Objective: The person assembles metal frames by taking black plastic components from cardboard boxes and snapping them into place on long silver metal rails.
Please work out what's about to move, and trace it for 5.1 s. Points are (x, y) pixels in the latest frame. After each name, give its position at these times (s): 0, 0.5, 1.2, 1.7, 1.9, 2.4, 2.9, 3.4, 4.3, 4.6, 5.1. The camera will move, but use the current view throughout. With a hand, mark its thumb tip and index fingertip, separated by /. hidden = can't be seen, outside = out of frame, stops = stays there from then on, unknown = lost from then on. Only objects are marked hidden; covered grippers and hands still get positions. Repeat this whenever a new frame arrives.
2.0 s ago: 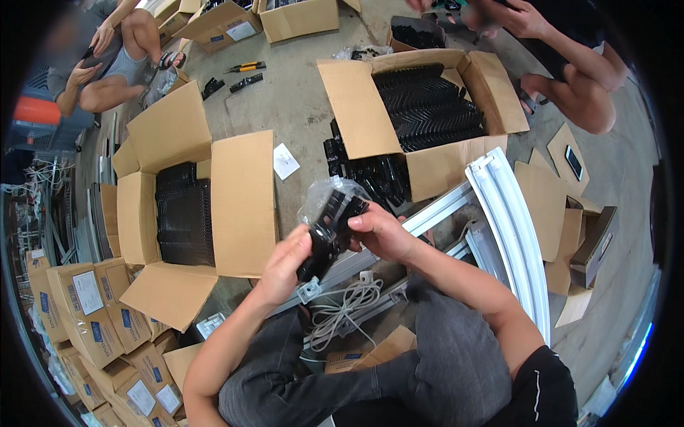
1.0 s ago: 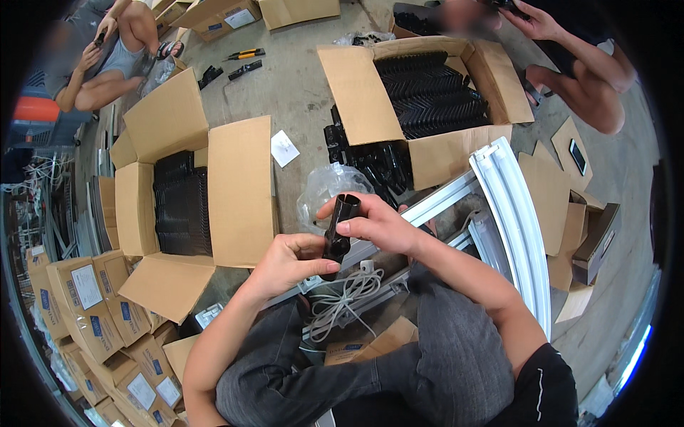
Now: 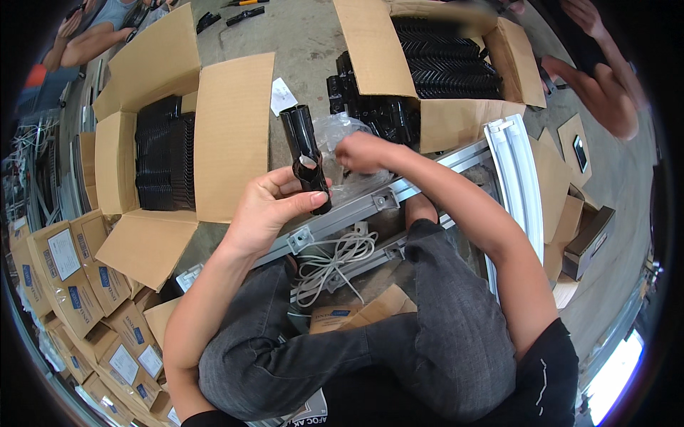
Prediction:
black metal pipe joint clamp: (307, 160) (303, 163) (303, 161) (300, 163) (299, 164) (293, 163) (287, 161) (281, 159) (289, 163) (312, 163) (322, 169)
small black bolt: hidden hidden hidden (361, 159) (348, 144) (341, 153) (333, 163) (317, 173) (311, 179) hidden hidden
left hand: (321, 199)/(322, 176) (317, 197)/(317, 179) (313, 193)/(314, 177) (311, 193)/(314, 178) (310, 194)/(313, 178) (303, 192)/(309, 174) unknown
right hand: (337, 160)/(343, 160) (342, 175)/(345, 173) (353, 162)/(355, 160) (349, 145)/(348, 153) (341, 150)/(334, 149) (341, 158)/(339, 160) (337, 157)/(339, 159) (328, 176)/(321, 170) (318, 183)/(316, 177) (308, 193)/(308, 176) (316, 183)/(313, 175)

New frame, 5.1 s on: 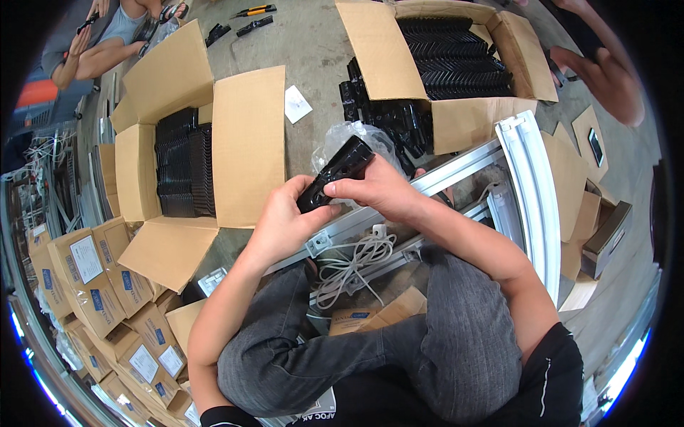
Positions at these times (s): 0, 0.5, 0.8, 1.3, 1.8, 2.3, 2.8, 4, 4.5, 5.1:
black metal pipe joint clamp: (335, 175) (321, 174) (283, 156) (287, 165) (284, 168) (280, 169) (289, 170) (320, 135) (322, 138) (327, 140)
small metal nut: hidden hidden hidden hidden hidden hidden hidden (351, 154) (332, 166) (331, 166)
left hand: (333, 207)/(321, 190) (321, 209)/(315, 200) (296, 190)/(293, 183) (297, 196)/(295, 188) (293, 199)/(292, 192) (290, 199)/(288, 193) (295, 200)/(292, 196) (333, 167)/(322, 154) (328, 172)/(312, 155) (326, 176)/(310, 151)
right hand: (328, 189)/(326, 181) (342, 155)/(331, 162) (336, 168)/(340, 170) (349, 196)/(341, 191) (327, 196)/(317, 173) (327, 175)/(318, 172) (335, 185)/(332, 184) (359, 156)/(347, 150) (343, 168)/(339, 160) (335, 173)/(339, 164)

